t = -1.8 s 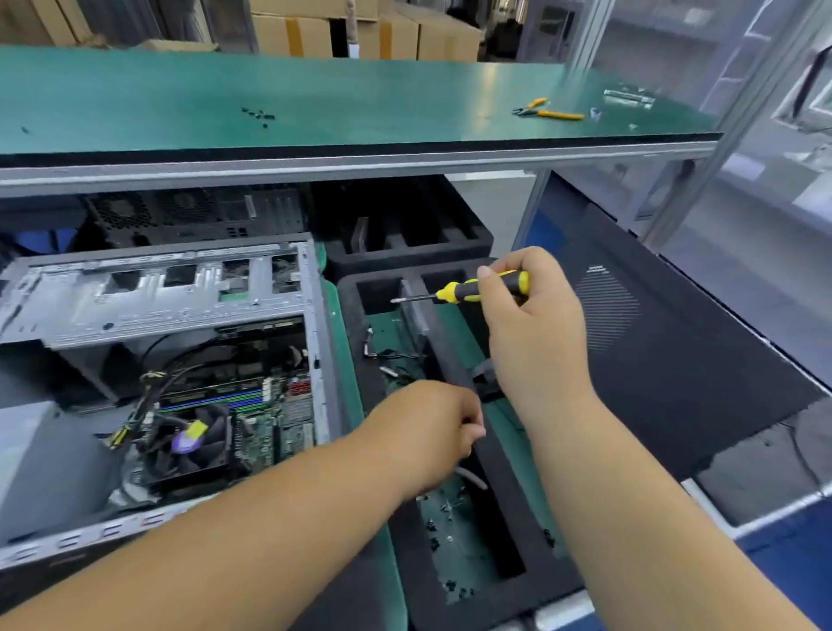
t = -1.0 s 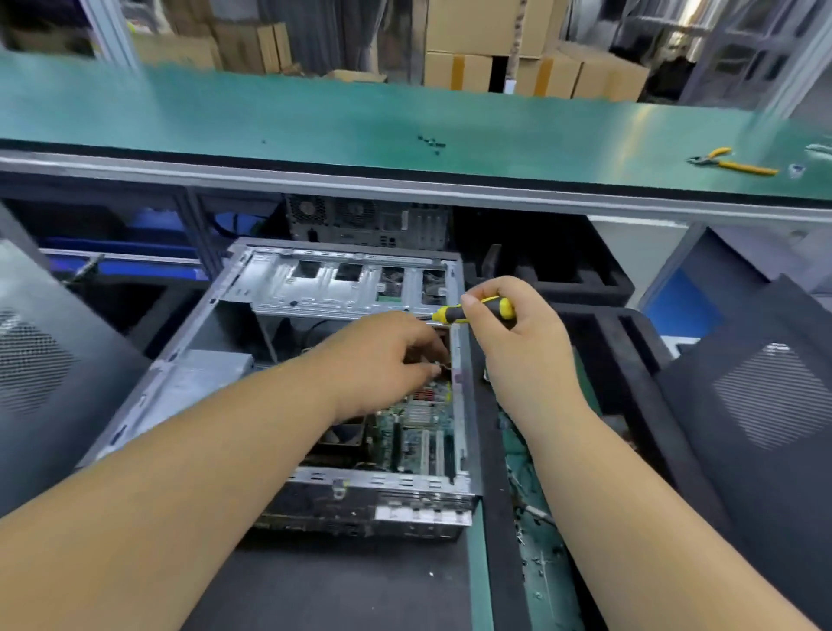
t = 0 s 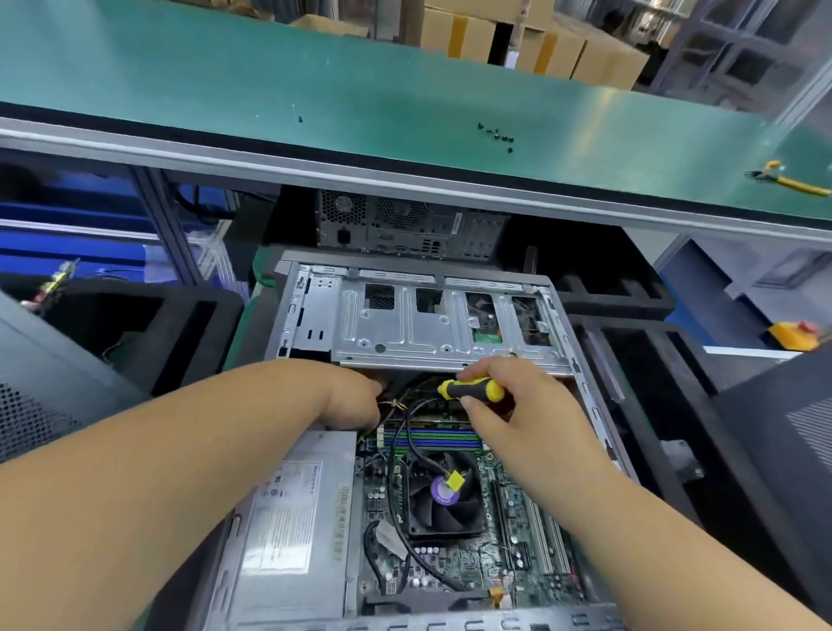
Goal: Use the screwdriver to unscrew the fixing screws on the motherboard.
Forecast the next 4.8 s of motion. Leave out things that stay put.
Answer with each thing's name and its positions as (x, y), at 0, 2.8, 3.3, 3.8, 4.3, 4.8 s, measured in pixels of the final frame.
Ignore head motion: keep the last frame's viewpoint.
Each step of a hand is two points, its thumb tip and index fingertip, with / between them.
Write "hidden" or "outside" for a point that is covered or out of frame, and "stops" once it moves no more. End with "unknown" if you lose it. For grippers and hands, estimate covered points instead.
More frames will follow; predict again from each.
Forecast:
yellow and black screwdriver: (456, 389) (387, 398) (392, 397) (392, 397) (399, 397) (400, 398)
right hand: (464, 398)/(460, 384) (412, 441)/(403, 403) (401, 414)/(414, 402) (399, 408)/(413, 402) (425, 466)/(417, 411) (420, 459)/(414, 405)

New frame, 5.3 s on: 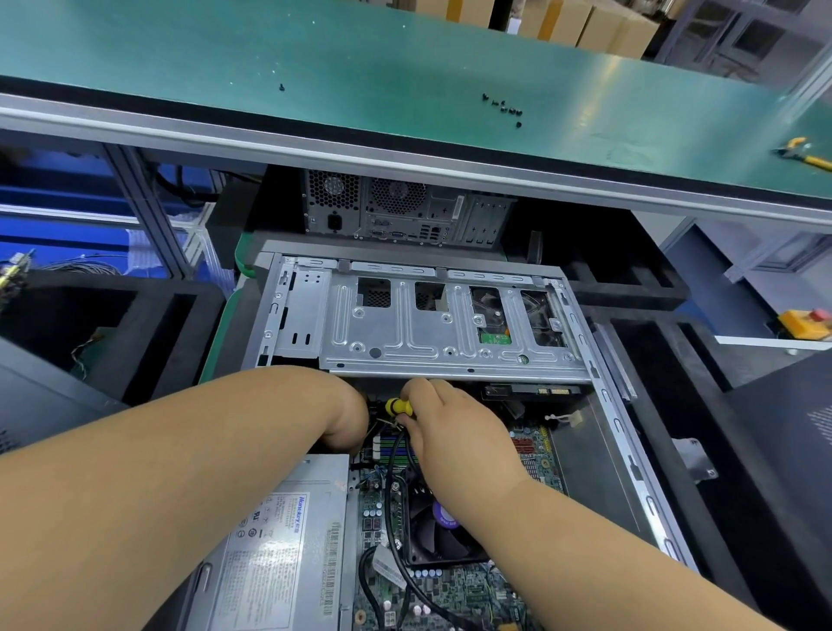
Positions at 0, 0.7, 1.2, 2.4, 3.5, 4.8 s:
yellow and black screwdriver: (397, 407) (390, 406) (380, 401) (387, 407) stops
right hand: (411, 424)/(418, 410) (390, 414)/(415, 408) (378, 393)/(407, 403) (386, 420)/(411, 414) (403, 416)/(408, 407) (403, 425)/(407, 412)

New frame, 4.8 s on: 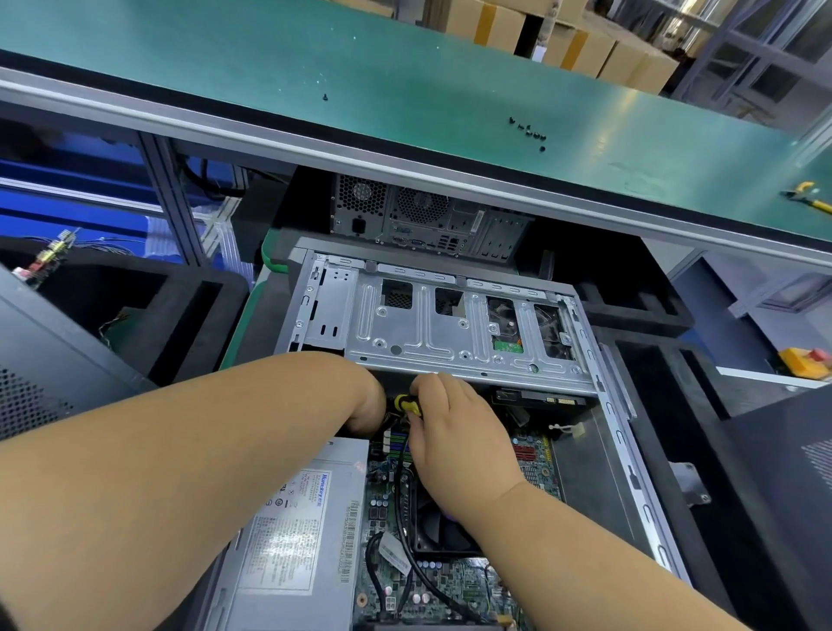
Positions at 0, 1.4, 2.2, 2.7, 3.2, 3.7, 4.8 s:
yellow and black screwdriver: (406, 405) (405, 406) (411, 406) (424, 385) (507, 340) (467, 394) (416, 401)
right hand: (416, 420)/(422, 408) (416, 423)/(415, 403) (419, 421)/(420, 402) (444, 392)/(455, 383) (535, 319)/(530, 316) (470, 402)/(467, 383) (435, 424)/(427, 392)

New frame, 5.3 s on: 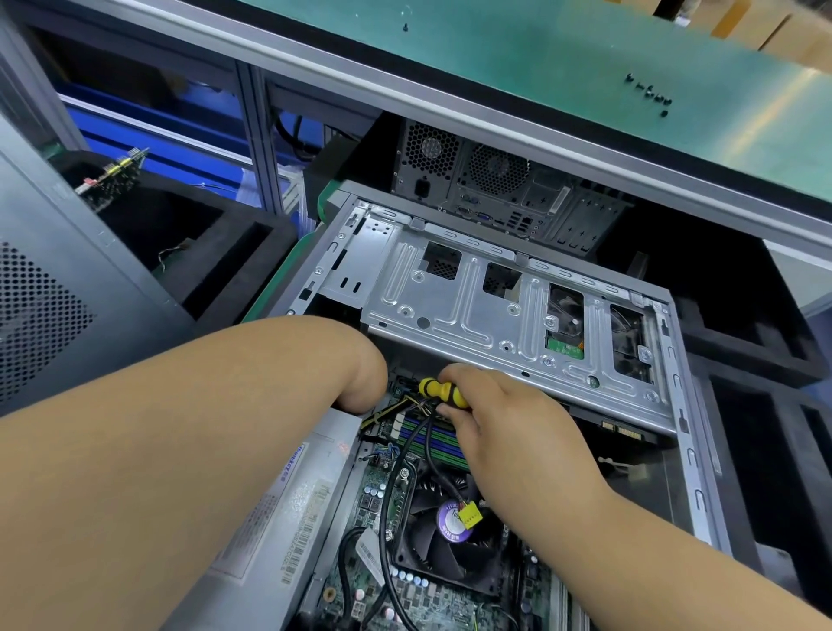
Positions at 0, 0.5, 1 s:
yellow and black screwdriver: (434, 389) (419, 381) (424, 377)
left hand: (353, 396)/(351, 389) (377, 412)/(374, 398) (373, 425)/(377, 391)
right hand: (450, 415)/(449, 378) (416, 405)/(456, 407) (413, 392)/(455, 373)

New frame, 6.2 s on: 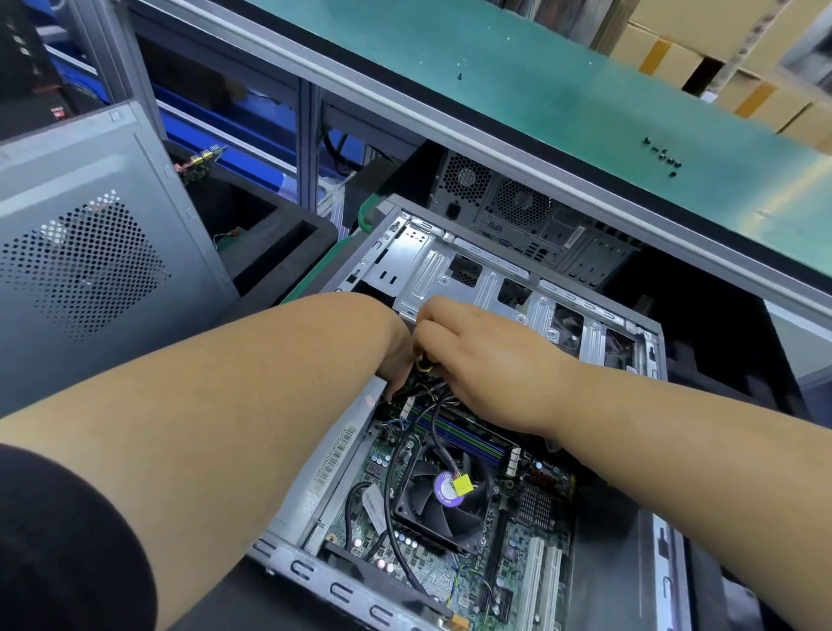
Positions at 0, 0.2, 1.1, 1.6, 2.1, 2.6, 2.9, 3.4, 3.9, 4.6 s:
yellow and black screwdriver: (424, 363) (427, 361) (426, 358) (424, 363) (424, 363) (427, 368) (432, 369) (446, 362) (522, 368) (799, 496)
right hand: (450, 360)/(430, 347) (450, 366)/(433, 352) (431, 361)/(425, 338) (456, 362)/(418, 342) (452, 361)/(433, 348) (453, 373)/(428, 354) (460, 379)/(445, 367) (475, 368)/(461, 357) (563, 383)/(564, 356) outside

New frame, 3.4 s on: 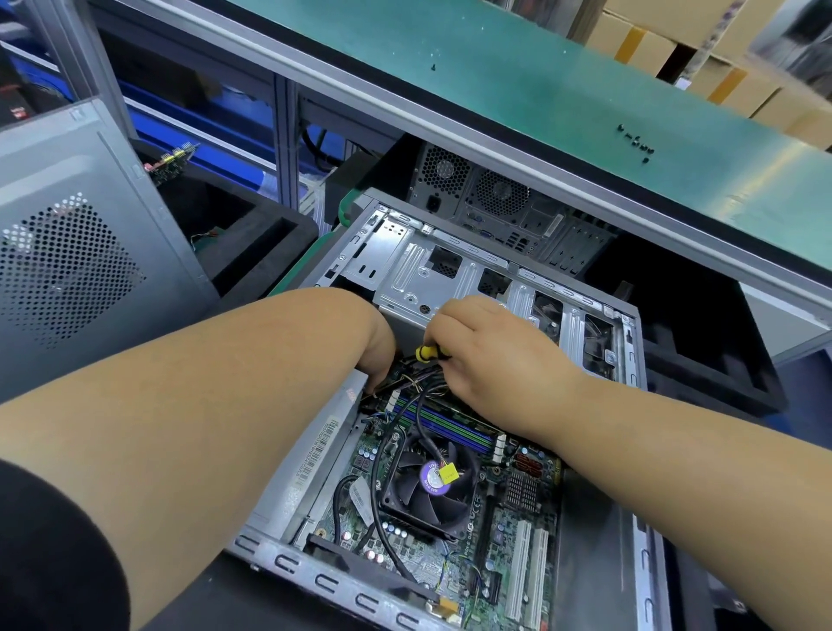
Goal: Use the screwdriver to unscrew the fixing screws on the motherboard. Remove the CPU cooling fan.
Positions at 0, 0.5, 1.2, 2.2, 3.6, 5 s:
yellow and black screwdriver: (428, 353) (498, 355) (756, 462) outside outside hidden
left hand: (371, 389)/(365, 369) (380, 365)/(408, 352) (526, 405)/(510, 428) outside outside/(815, 614) (415, 381)/(404, 380)
right hand: (457, 358)/(442, 347) (539, 367)/(538, 340) outside outside outside (493, 436)/(493, 432)

